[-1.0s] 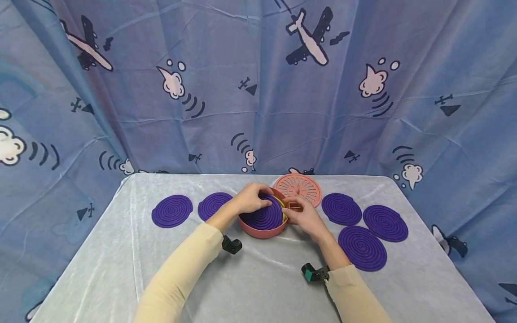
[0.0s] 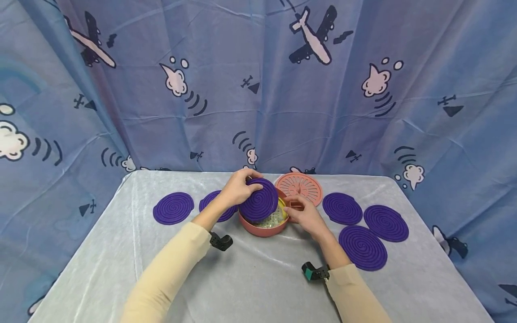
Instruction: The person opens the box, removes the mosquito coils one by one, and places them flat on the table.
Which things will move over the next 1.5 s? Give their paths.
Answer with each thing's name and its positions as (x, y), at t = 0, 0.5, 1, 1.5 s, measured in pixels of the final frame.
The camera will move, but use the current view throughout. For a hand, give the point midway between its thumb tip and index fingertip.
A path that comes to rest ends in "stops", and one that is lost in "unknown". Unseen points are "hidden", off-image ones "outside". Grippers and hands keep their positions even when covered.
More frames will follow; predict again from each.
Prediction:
purple mosquito coil: (258, 201) (238, 197) (213, 206) (194, 222)
left hand: (271, 182) (250, 179) (223, 186) (205, 203)

